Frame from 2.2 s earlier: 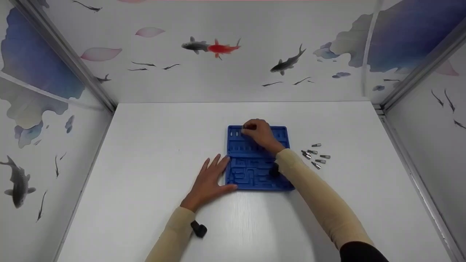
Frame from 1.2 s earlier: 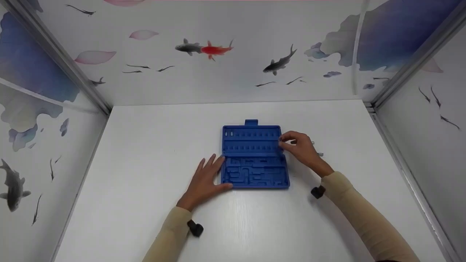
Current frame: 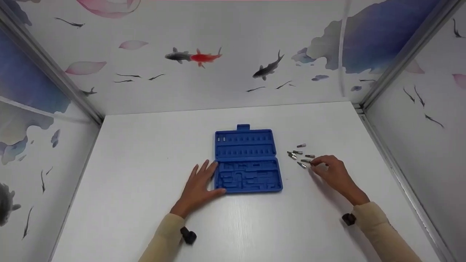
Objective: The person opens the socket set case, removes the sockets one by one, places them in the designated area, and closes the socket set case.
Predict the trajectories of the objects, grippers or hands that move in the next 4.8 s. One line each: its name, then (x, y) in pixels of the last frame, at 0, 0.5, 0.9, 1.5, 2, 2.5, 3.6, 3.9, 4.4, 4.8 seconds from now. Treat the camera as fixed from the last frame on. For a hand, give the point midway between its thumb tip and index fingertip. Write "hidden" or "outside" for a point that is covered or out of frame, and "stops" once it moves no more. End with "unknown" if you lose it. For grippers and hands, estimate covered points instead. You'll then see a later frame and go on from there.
small silver bit socket: (307, 161) (313, 169) (311, 168) (311, 167) (311, 166) (312, 172) stops
right hand: (314, 167) (316, 172) (316, 170) (316, 168) (316, 167) (304, 153) (243, 144) (235, 141) (229, 139) (228, 139)

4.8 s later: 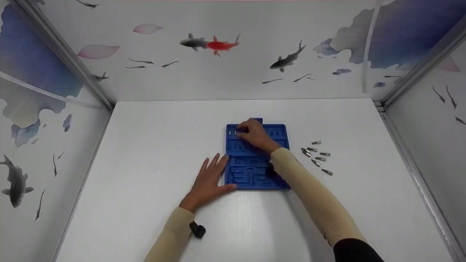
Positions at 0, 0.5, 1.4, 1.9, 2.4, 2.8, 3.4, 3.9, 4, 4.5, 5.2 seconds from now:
small silver bit socket: (236, 133) (236, 133) (236, 132) (236, 125) (259, 130) (289, 138) (316, 148) (323, 157) (325, 158) (329, 164) (330, 167)
right hand: (241, 132) (240, 132) (239, 133) (239, 126) (262, 132) (291, 139) (319, 149) (328, 159) (330, 161) (332, 165) (329, 155)

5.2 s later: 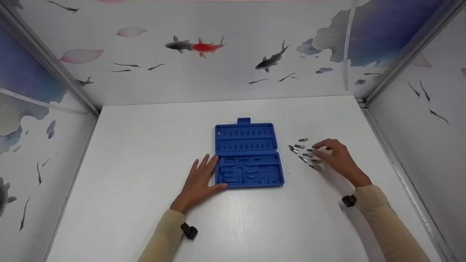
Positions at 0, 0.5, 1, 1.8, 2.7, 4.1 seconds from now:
right hand: (315, 151) (289, 144) (273, 143) (254, 141) (227, 136) (221, 135)

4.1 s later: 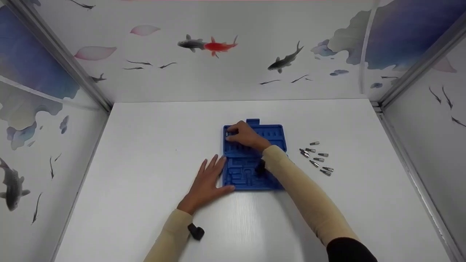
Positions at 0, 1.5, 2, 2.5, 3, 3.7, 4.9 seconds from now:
small silver bit socket: (227, 134) (228, 134) (228, 134) (230, 127) (262, 130) (304, 138) (302, 143)
right hand: (230, 136) (232, 134) (231, 136) (234, 130) (265, 133) (305, 139) (307, 145)

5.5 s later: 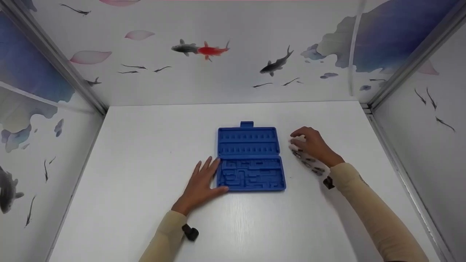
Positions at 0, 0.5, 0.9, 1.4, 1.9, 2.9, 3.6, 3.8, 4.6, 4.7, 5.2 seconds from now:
blue plastic socket case: (250, 159) (250, 159) (250, 159) (250, 158) (250, 158) (250, 157) (251, 159) (251, 161) (251, 168) stops
right hand: (294, 140) (284, 136) (278, 135) (276, 134) (276, 134) (281, 124) (286, 129) (286, 132) (287, 149) (287, 150) (287, 160)

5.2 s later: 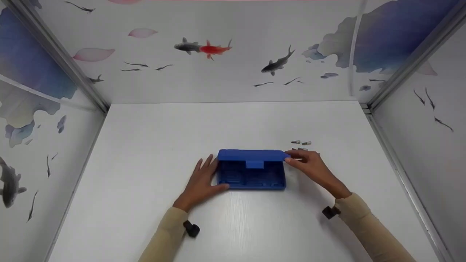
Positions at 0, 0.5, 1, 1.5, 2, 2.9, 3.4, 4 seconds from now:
right hand: (288, 158) (286, 164) (286, 169) (284, 172) (284, 171) (279, 170) (258, 180) (254, 177)

